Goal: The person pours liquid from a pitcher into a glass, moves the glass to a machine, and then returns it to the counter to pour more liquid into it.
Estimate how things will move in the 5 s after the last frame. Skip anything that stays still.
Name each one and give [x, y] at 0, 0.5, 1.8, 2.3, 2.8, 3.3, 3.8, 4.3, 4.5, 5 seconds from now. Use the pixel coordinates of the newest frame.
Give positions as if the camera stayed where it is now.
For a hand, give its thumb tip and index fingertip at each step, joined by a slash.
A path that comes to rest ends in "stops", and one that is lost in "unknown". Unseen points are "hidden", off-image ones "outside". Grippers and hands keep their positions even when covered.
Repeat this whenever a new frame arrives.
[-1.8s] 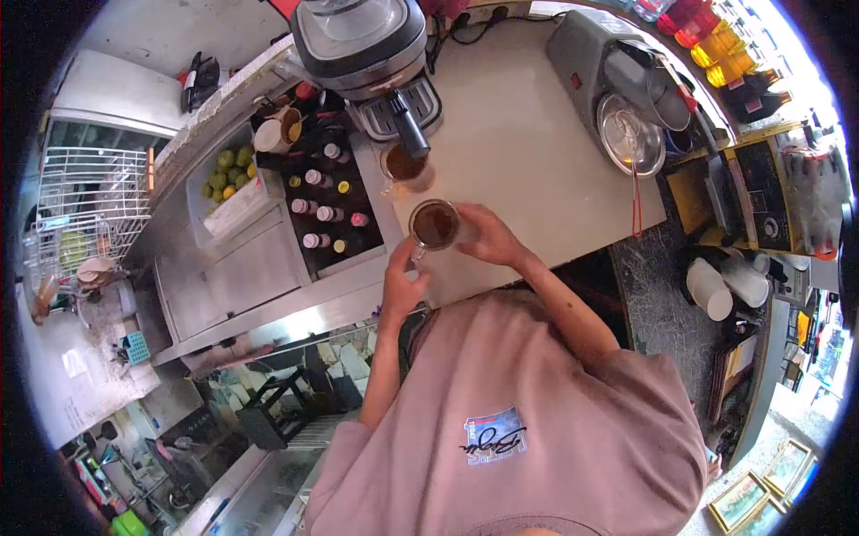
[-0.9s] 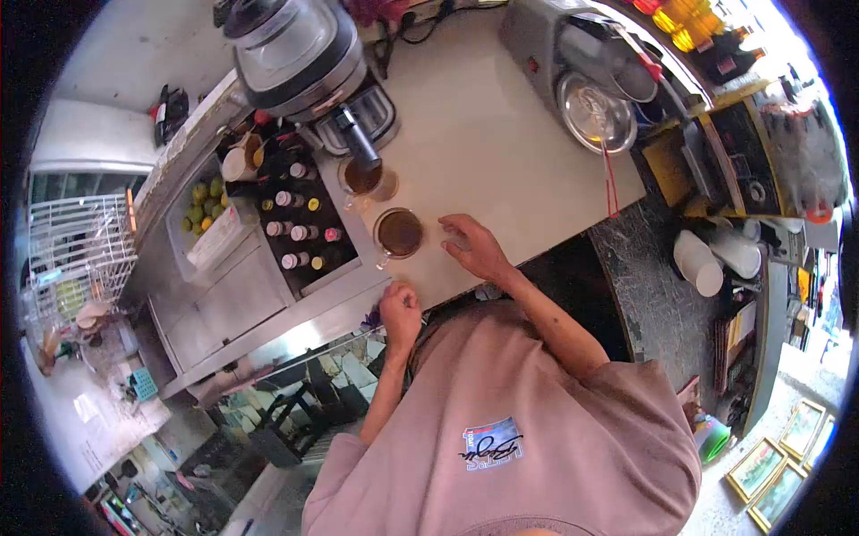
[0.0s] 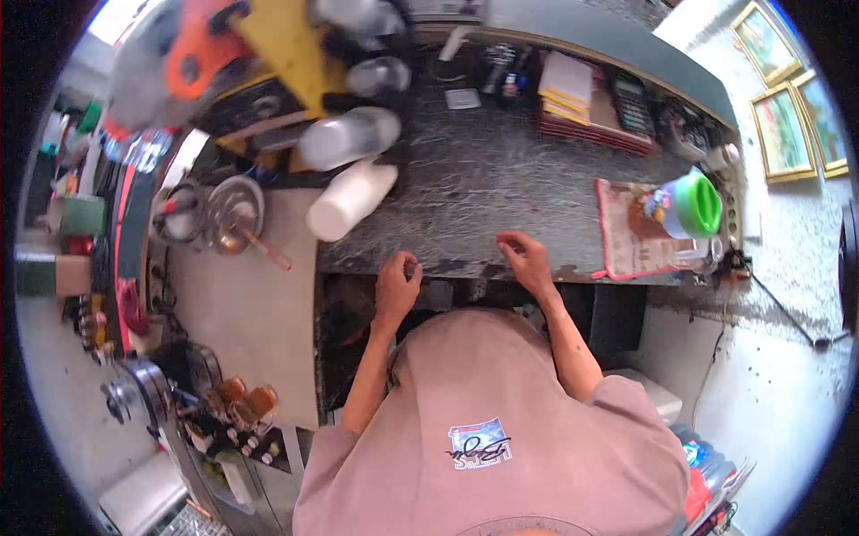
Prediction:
pitcher with green lid: [678, 209] [678, 209] [678, 209] [683, 205] [646, 190] [591, 188] stops
clear glass mug: hidden [706, 266] [547, 227] [511, 191] stops
left hand: [419, 266]/[411, 261] [501, 238]/[500, 230] [551, 241]/[528, 190] [525, 205]/[499, 163] [518, 225]/[501, 218] [511, 217]/[512, 228] stops
right hand: [502, 246]/[501, 235] [705, 263]/[716, 266] [598, 232]/[597, 226] [707, 226]/[702, 220] [697, 198]/[687, 213] [616, 183]/[620, 199] [595, 179]/[613, 194] [593, 173]/[614, 189] stops

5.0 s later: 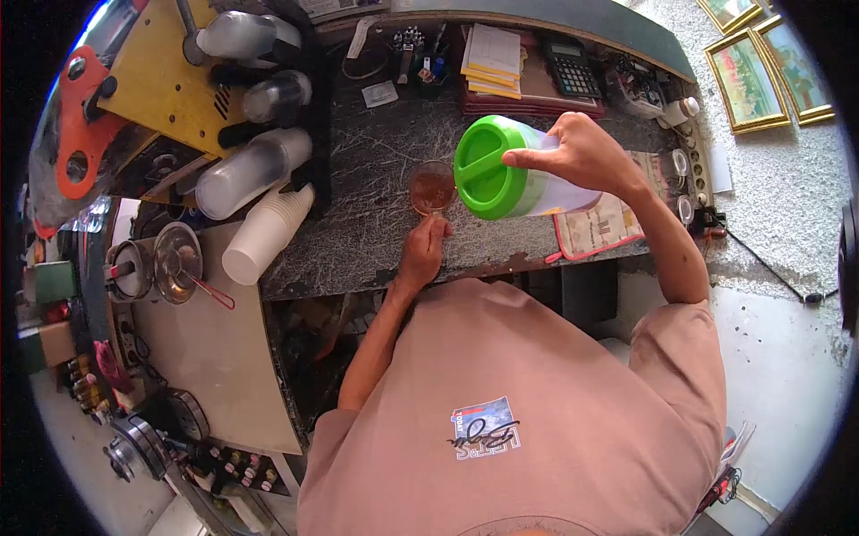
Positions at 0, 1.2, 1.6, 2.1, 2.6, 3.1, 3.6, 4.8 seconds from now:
pitcher with green lid: [518, 169] [516, 165] [514, 165] [508, 175] [592, 166] [628, 169] stops
clear glass mug: [432, 190] [433, 192] [433, 191] [431, 192] [427, 191] [423, 191] [423, 193] [340, 170]
left hand: [439, 220]/[444, 231] [440, 221]/[444, 232] [440, 221]/[443, 232] [440, 220]/[444, 231] [438, 216]/[448, 229] [437, 217]/[448, 229] [459, 205]/[410, 167] [370, 182]/[331, 153]
right hand: [510, 164]/[548, 167] [506, 162]/[548, 164] [506, 163]/[547, 166] [519, 168]/[542, 181] [647, 177]/[630, 188] [667, 197]/[653, 199] [488, 196]/[500, 167] [422, 204]/[421, 178]

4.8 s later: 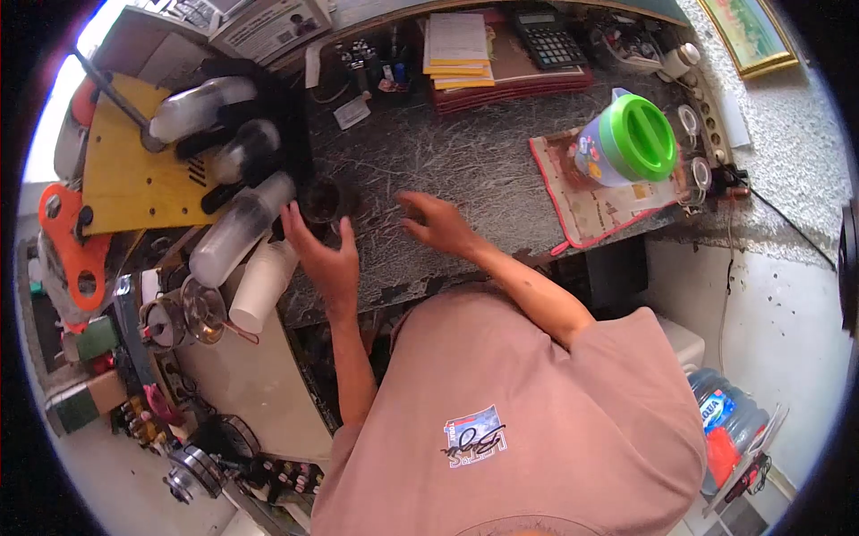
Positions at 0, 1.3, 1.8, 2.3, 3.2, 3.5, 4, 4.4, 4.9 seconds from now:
pitcher with green lid: [624, 141] [624, 141] [624, 141] [624, 142] [501, 183] [478, 189] [470, 188] [465, 189] [459, 189]
clear glass mug: [694, 177] [621, 270] [446, 238] [427, 215] [420, 211] [415, 212] stops
left hand: [344, 218]/[299, 202] [505, 288]/[503, 260] [461, 247]/[418, 202] [447, 222]/[406, 187] [436, 241]/[443, 249] stops
right hand: [407, 222]/[402, 196] [638, 262]/[648, 247] [482, 222]/[473, 219] [663, 172]/[657, 173] [512, 180]/[540, 186] [471, 195]/[514, 183] [458, 199]/[504, 177] [453, 201]/[497, 174] [447, 201]/[498, 171]

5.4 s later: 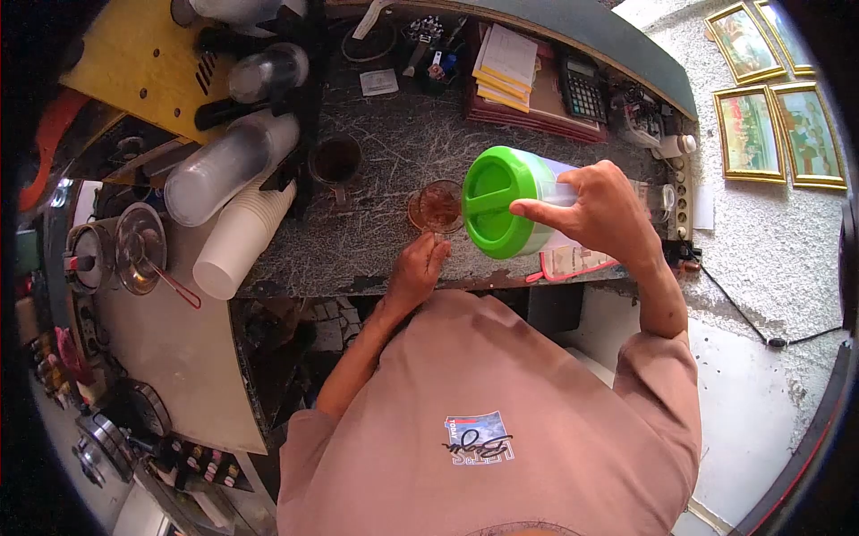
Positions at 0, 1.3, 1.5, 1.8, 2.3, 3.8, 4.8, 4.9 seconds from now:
pitcher with green lid: [521, 202] [579, 211] [619, 214] [640, 217] [630, 220] stops
clear glass mug: [436, 206] [439, 207] [438, 205] [440, 206] [442, 207] [327, 291] [184, 425] [183, 433]
left hand: [444, 244]/[440, 251] [443, 244]/[441, 251] [442, 243]/[439, 251] [443, 242]/[440, 250] [444, 241]/[439, 246] [354, 307]/[304, 271] [190, 422]/[171, 426] [187, 429]/[169, 435]
right hand: [518, 214]/[555, 200] [635, 219]/[614, 222] [664, 241]/[649, 238] [664, 247]/[654, 240] [664, 267]/[677, 280] [335, 303]/[328, 257] [202, 421]/[174, 405] [200, 427]/[173, 412]

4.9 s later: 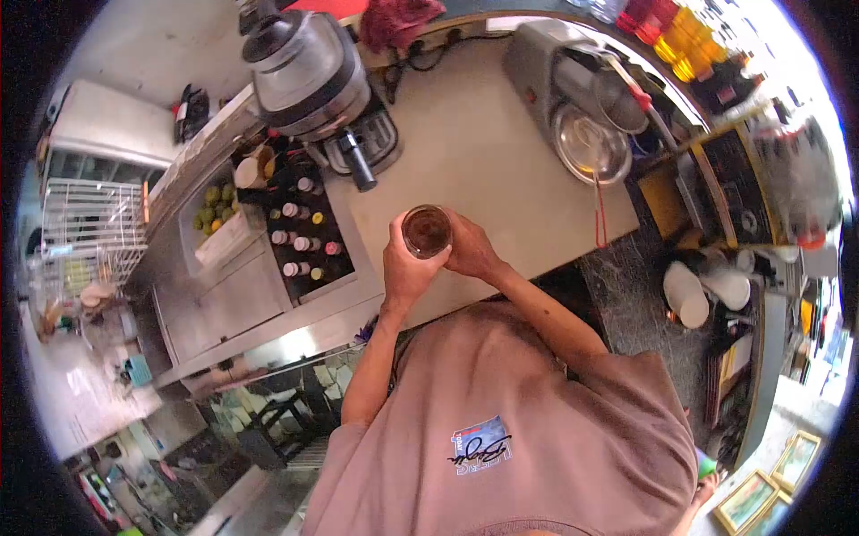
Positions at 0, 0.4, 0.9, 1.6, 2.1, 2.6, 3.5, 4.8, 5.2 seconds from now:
clear glass mug: [425, 232] [373, 216] [362, 195] stops
left hand: [449, 245]/[413, 210] [394, 224]/[359, 200] [380, 205]/[349, 178] [375, 213]/[354, 187] [368, 213]/[357, 189] [370, 223]/[355, 201] [384, 246]/[345, 231] [622, 333]/[624, 321] [676, 347]/[686, 303]
right hand: [430, 251]/[434, 207] [381, 235]/[377, 194] [369, 220]/[371, 176] [369, 214]/[376, 174] [364, 215]/[378, 173] [369, 217]/[378, 175] [402, 230]/[395, 189] [664, 342]/[666, 338] [680, 322]/[695, 308]

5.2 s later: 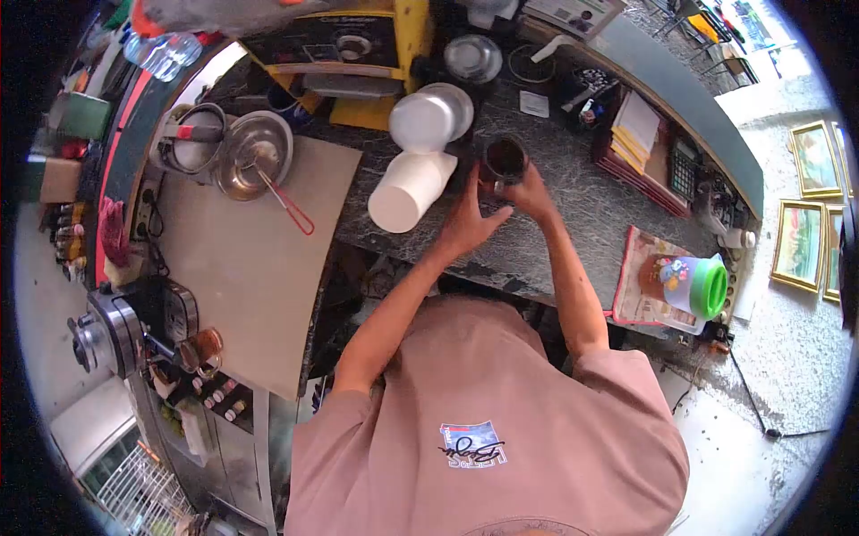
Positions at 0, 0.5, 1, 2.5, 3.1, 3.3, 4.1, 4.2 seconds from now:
clear glass mug: [503, 162] [487, 213] [360, 301] [244, 367] [234, 358] stops
left hand: [509, 211]/[476, 160] [487, 263]/[455, 205] [377, 343]/[323, 299] [258, 378]/[234, 370] [251, 371]/[233, 361] stops
right hand: [491, 182]/[500, 149] [470, 232]/[489, 192] [357, 324]/[346, 280] [247, 383]/[227, 358] [235, 379]/[217, 352] [240, 375]/[219, 349] [246, 362]/[225, 342] [248, 358]/[225, 341]

